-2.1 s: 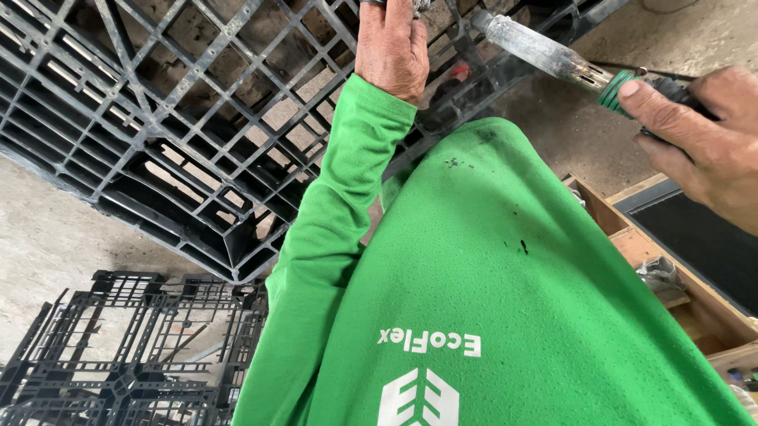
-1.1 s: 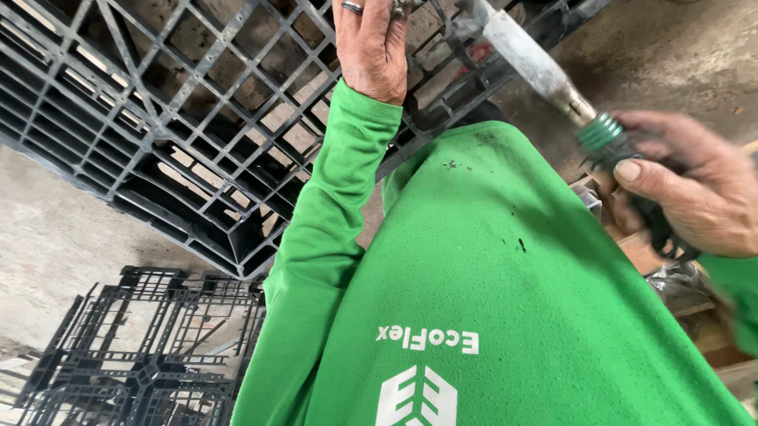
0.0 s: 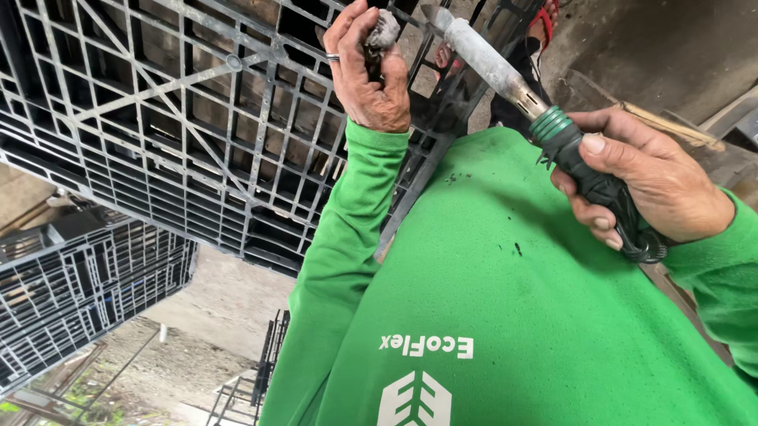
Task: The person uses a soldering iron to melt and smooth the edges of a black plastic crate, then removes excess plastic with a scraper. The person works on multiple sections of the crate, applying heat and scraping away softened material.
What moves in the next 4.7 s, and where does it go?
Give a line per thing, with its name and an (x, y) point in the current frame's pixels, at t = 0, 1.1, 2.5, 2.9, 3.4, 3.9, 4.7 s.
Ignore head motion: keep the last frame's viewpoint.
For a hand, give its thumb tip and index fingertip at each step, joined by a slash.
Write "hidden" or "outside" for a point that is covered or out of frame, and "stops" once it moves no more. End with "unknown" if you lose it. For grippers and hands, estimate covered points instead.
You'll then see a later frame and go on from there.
green-handled soldering iron: (529, 104) (599, 113) (507, 164) (493, 154) (479, 154) (455, 156) (454, 157)
crumpled gray rag: (380, 35) hidden (312, 28) hidden hidden hidden hidden
left hand: (384, 50)/(371, 16) outside/(432, 3) outside outside/(310, 0) outside/(312, 5) outside/(319, 7) outside/(323, 18)
right hand: (594, 150)/(562, 134) (623, 197)/(627, 144) (529, 241)/(535, 186) (505, 236)/(519, 175) (480, 234)/(507, 182) (454, 235)/(484, 186) (452, 234)/(480, 185)

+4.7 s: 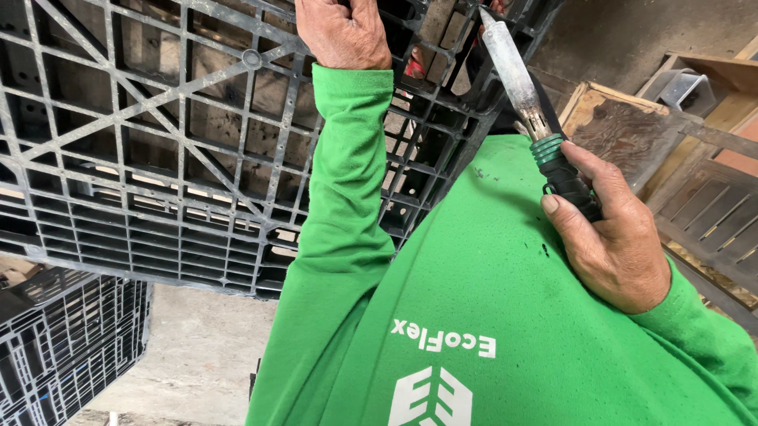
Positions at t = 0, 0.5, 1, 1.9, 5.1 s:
green-handled soldering iron: (535, 123) (535, 124) (536, 124) (553, 125) outside
right hand: (548, 204)/(569, 146) (548, 205)/(569, 149) (548, 204)/(570, 148) (577, 203)/(593, 142) outside

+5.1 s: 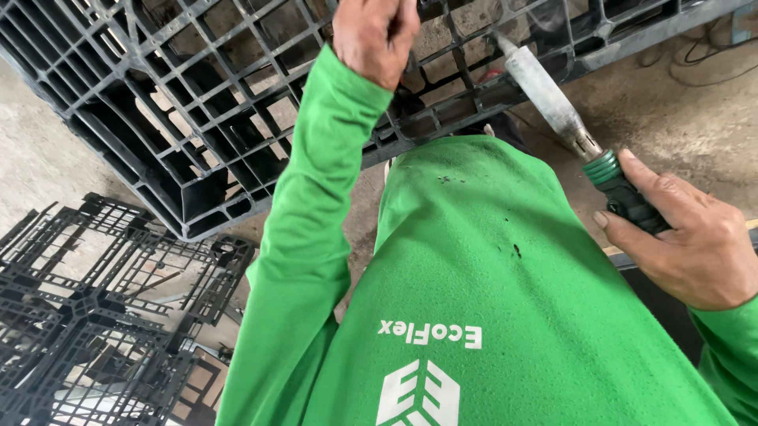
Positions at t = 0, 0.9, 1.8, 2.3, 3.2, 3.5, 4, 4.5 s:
green-handled soldering iron: (585, 143) (559, 139) (576, 150) (576, 128) (543, 148) (563, 135) (585, 152) (588, 138)
crumpled gray rag: hidden (431, 27) (431, 31) (415, 35) (420, 27) (423, 22) (503, 30) hidden
right hand: (605, 225)/(628, 154) (583, 221)/(592, 159) (599, 227)/(612, 167) (645, 174)/(611, 140) (553, 231)/(576, 167) (584, 222)/(604, 158) (571, 231)/(617, 183) (563, 228)/(606, 195)

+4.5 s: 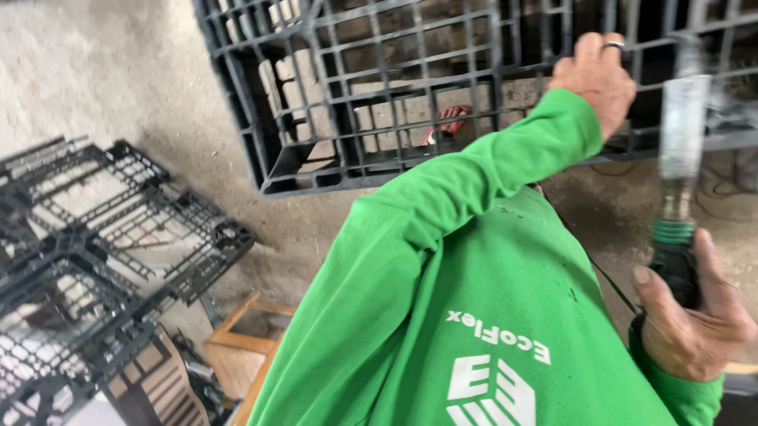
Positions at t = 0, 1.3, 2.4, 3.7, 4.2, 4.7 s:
green-handled soldering iron: (676, 201) (688, 224) (748, 232) outside outside outside
left hand: (611, 94)/(609, 78) (676, 86)/(673, 79) (667, 63)/(645, 24) unknown
right hand: (631, 275)/(683, 254) (685, 222)/(684, 228) outside/(733, 236) outside outside (732, 353)/(737, 328)

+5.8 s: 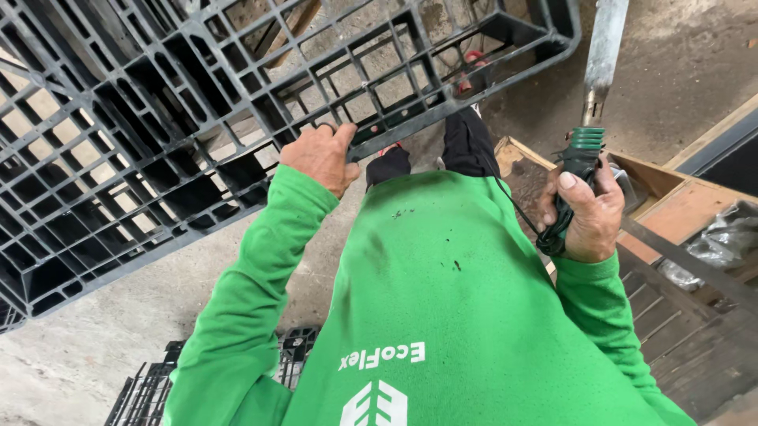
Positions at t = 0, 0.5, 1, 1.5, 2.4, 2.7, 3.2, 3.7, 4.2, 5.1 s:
green-handled soldering iron: (592, 111) outside outside outside outside outside outside outside outside outside
large black plastic pallet crate: (189, 101) (251, 59) (271, 69) (262, 13) (268, 68) (281, 27) outside outside outside outside
left hand: (357, 168)/(348, 131) outside outside outside (507, 13)/(468, 18) outside outside outside outside outside
right hand: (568, 177)/(571, 150) (715, 32)/(707, 6) outside outside outside outside outside outside outside outside

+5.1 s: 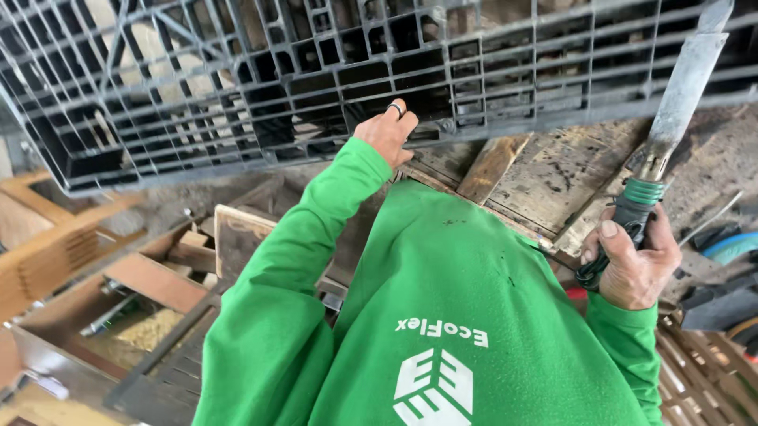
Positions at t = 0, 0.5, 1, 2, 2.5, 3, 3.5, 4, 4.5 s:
green-handled soldering iron: (653, 163) (517, 100) (479, 67) (467, 126) hidden hidden hidden (338, 249) (332, 259)
large black plastic pallet crate: (355, 59) (337, 90) (261, 45) (255, 127) hidden hidden hidden (108, 189) (108, 189)
crumpled gray rag: hidden hidden hidden (339, 204) (387, 250) (354, 257) (298, 251) (228, 194) (197, 201)
left hand: (407, 156)/(408, 123) (409, 165)/(399, 127) (321, 98)/(325, 86) (352, 218)/(356, 195) (383, 254)/(389, 238) (351, 261)/(354, 245) (295, 258)/(297, 238) (228, 207)/(224, 186) (189, 192)/(192, 190)
right hand: (600, 222)/(612, 204) (502, 159)/(512, 138) (447, 112)/(462, 105) (454, 115)/(471, 97) (445, 156)/(457, 135) unknown

